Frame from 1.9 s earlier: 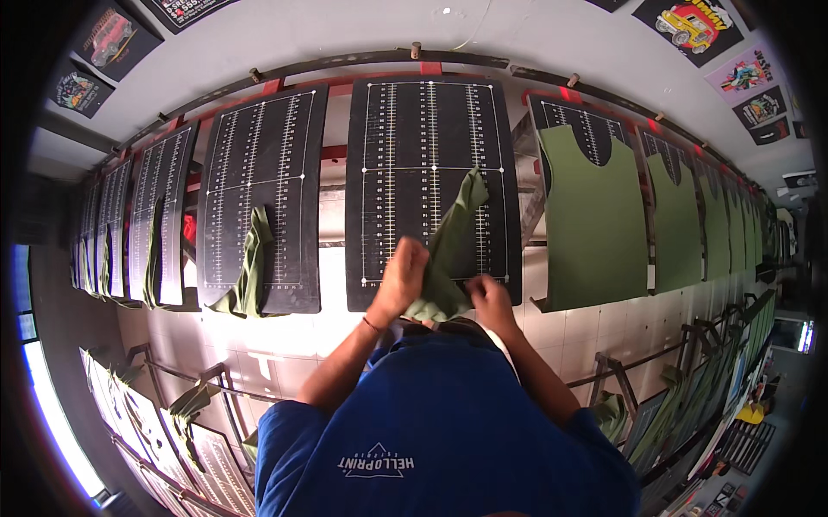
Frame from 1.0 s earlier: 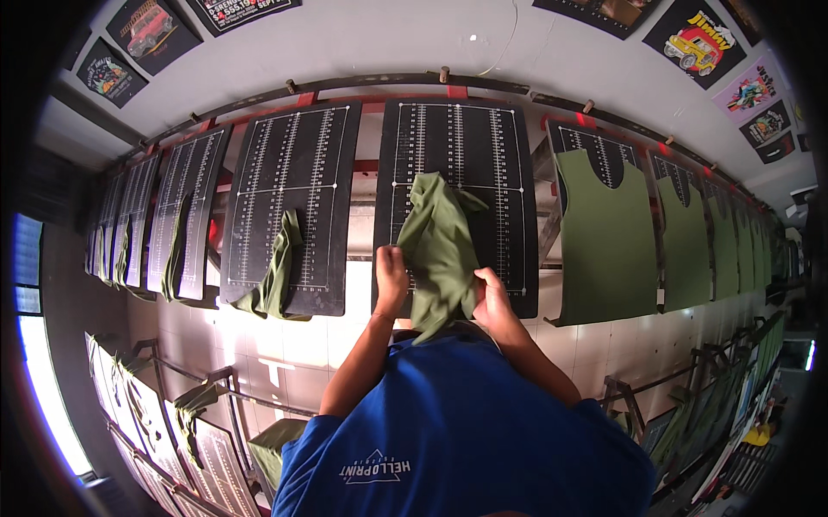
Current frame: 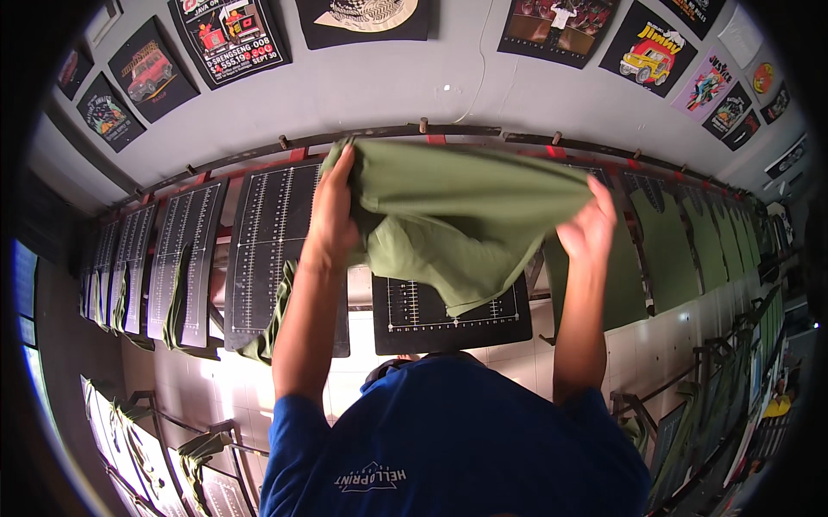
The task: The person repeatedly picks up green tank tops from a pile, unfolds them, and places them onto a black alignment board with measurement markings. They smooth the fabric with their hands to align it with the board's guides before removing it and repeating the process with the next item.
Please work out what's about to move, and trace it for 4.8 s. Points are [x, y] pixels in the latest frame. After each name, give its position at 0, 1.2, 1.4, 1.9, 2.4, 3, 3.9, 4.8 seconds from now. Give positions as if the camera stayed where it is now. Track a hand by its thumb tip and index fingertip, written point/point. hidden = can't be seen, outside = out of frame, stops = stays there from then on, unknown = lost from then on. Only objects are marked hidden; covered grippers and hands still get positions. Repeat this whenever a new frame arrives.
green sleeveless shirt panel: [459, 217] [448, 268] [447, 293] [446, 279] [448, 279] [447, 261] [445, 264] [447, 279]
left hand: [346, 152]/[366, 147] [373, 344]/[378, 346] [377, 385]/[380, 390] [394, 289]/[389, 294] [411, 201]/[410, 196] [400, 182]/[394, 182] [397, 181]/[389, 174] [367, 371]/[362, 374]
right hand: [596, 182]/[577, 166] [535, 321]/[533, 321] [535, 363]/[539, 366] [516, 278]/[519, 274] [483, 199]/[484, 191] [483, 173]/[486, 172] [486, 169]/[493, 163] [538, 352]/[543, 357]

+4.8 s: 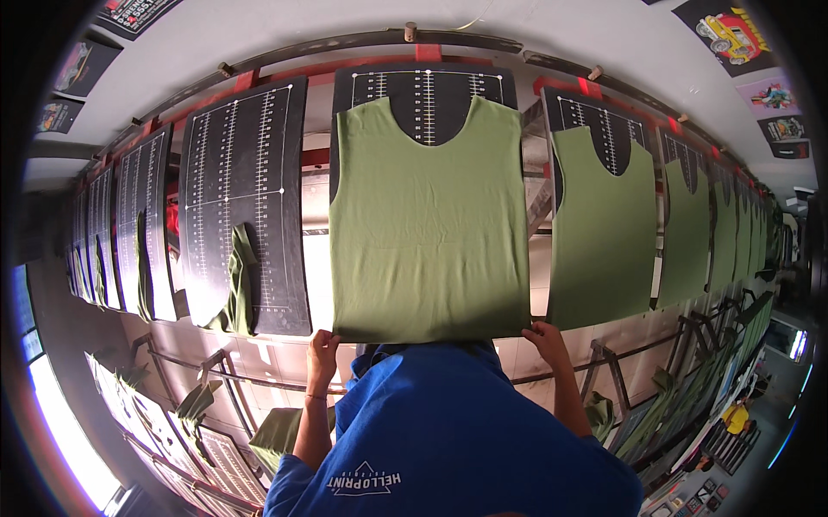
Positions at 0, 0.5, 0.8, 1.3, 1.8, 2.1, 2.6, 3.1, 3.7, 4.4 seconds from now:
left hand: [337, 337]/[332, 339] [335, 338]/[334, 340] [337, 358]/[338, 359] [353, 384]/[354, 385] [336, 352]/[325, 344] [415, 297]/[401, 264] [492, 133]/[477, 102] [490, 170]/[474, 137] [499, 305]/[501, 269] [474, 300]/[469, 265]
right hand: [525, 332]/[529, 336] [453, 284]/[446, 248] [405, 312]/[391, 279] [380, 348]/[346, 319] [337, 280]/[321, 247] [462, 253]/[469, 242] [516, 213]/[523, 214] [516, 219]/[525, 220] [512, 115]/[517, 119] [460, 167]/[456, 131]

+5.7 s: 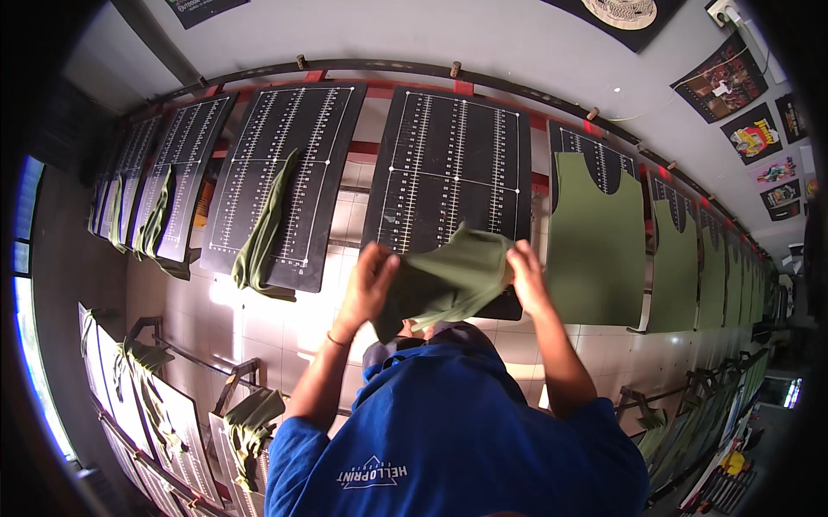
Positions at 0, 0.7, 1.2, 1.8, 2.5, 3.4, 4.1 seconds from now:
green sleeveless shirt panel: [446, 278] [419, 217] [442, 185] [466, 186] [459, 207] [444, 232] [450, 221]
left hand: [401, 259]/[397, 261] [393, 278]/[383, 271] [424, 242]/[413, 223] [324, 103]/[334, 91] [345, 260]/[350, 250] [396, 184]/[406, 165] [412, 141]/[413, 137]
right hand: [510, 250]/[507, 255] [432, 277]/[430, 280] [409, 230]/[403, 231] [611, 123]/[606, 117] [559, 267]/[556, 266] [514, 207]/[519, 193] [517, 159]/[520, 159]

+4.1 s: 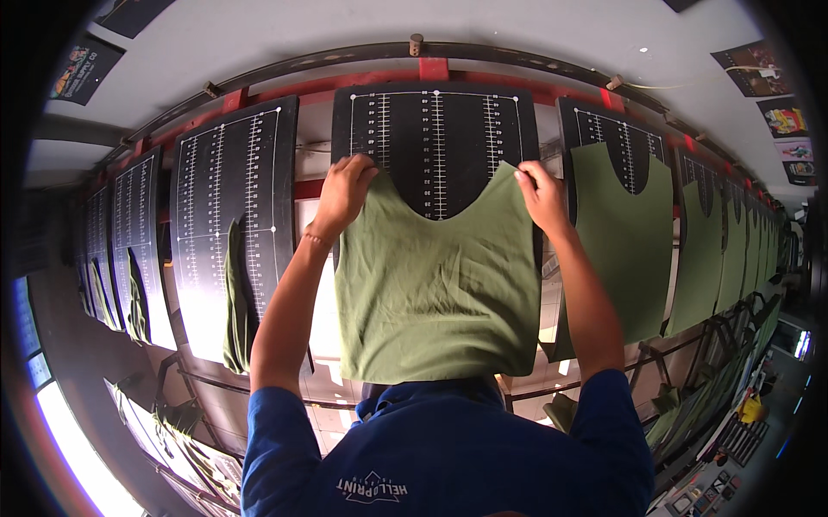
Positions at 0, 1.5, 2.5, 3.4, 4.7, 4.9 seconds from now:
green sleeveless shirt panel: [439, 284] [442, 264] stops
left hand: [368, 173]/[369, 166] [353, 167]/[338, 159] [328, 249]/[325, 249] [343, 245]/[332, 245] [340, 373]/[335, 375] [337, 310]/[325, 300]
right hand: [519, 173]/[523, 172] [534, 156]/[549, 143] [539, 260]/[544, 251] [539, 255]/[542, 254] [536, 361]/[539, 362] [521, 336]/[526, 319]

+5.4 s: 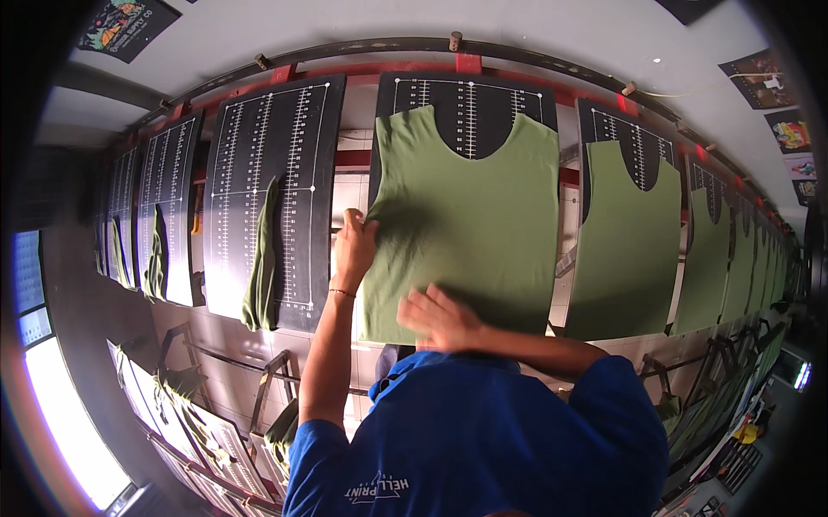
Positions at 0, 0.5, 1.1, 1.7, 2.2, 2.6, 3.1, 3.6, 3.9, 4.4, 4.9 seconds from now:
green sleeveless shirt panel: [261, 262] [261, 262] [261, 262] [261, 262] [261, 262] [261, 262] [272, 267] [213, 238] [260, 247] [211, 207] [204, 210]
left hand: [371, 223]/[361, 219] [362, 157]/[356, 151] [383, 133]/[377, 129] [372, 246]/[370, 244] [328, 341]/[328, 340] [265, 321]/[265, 317] [253, 310]/[251, 312] [132, 250]/[155, 221] [220, 299]/[231, 296] [105, 208]/[116, 199] [116, 247]/[129, 238]
right hand: [421, 324]/[410, 289] [380, 340]/[361, 305] [401, 146]/[403, 106] [456, 285]/[440, 241] [504, 282]/[499, 238] [435, 330]/[449, 294] [280, 307]/[291, 301] [253, 204]/[245, 195] [307, 261]/[313, 257] [282, 141]/[289, 132] [251, 251]/[275, 223]

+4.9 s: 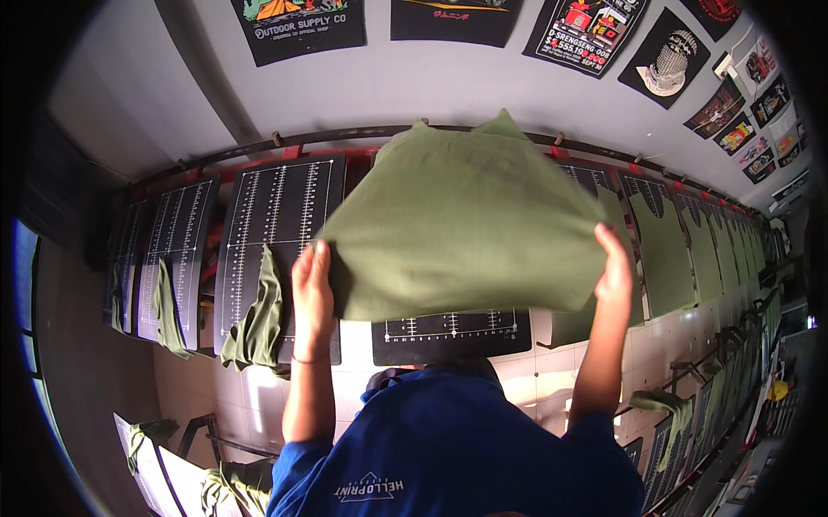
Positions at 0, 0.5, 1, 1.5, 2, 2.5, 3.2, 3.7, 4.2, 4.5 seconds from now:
green sleeveless shirt panel: [459, 226] [444, 286] [447, 295] [446, 297] [446, 284] [444, 275] [443, 282] [444, 286] [443, 279] [442, 279]
left hand: [321, 243]/[338, 240] [355, 369]/[362, 374] [360, 354]/[358, 354] [406, 205]/[407, 199] [400, 191]/[394, 191] [400, 181]/[394, 180] [356, 293]/[349, 291] [364, 369]/[358, 371] [360, 362]/[356, 364] [366, 311]/[358, 306]
right hand: [600, 225]/[594, 217] [528, 350]/[522, 347] [531, 354]/[532, 355] [480, 207]/[480, 200] [485, 188]/[487, 185] [479, 177]/[482, 176] [532, 280]/[528, 281] [535, 357]/[537, 360] [469, 310]/[463, 283] [431, 299]/[429, 269]

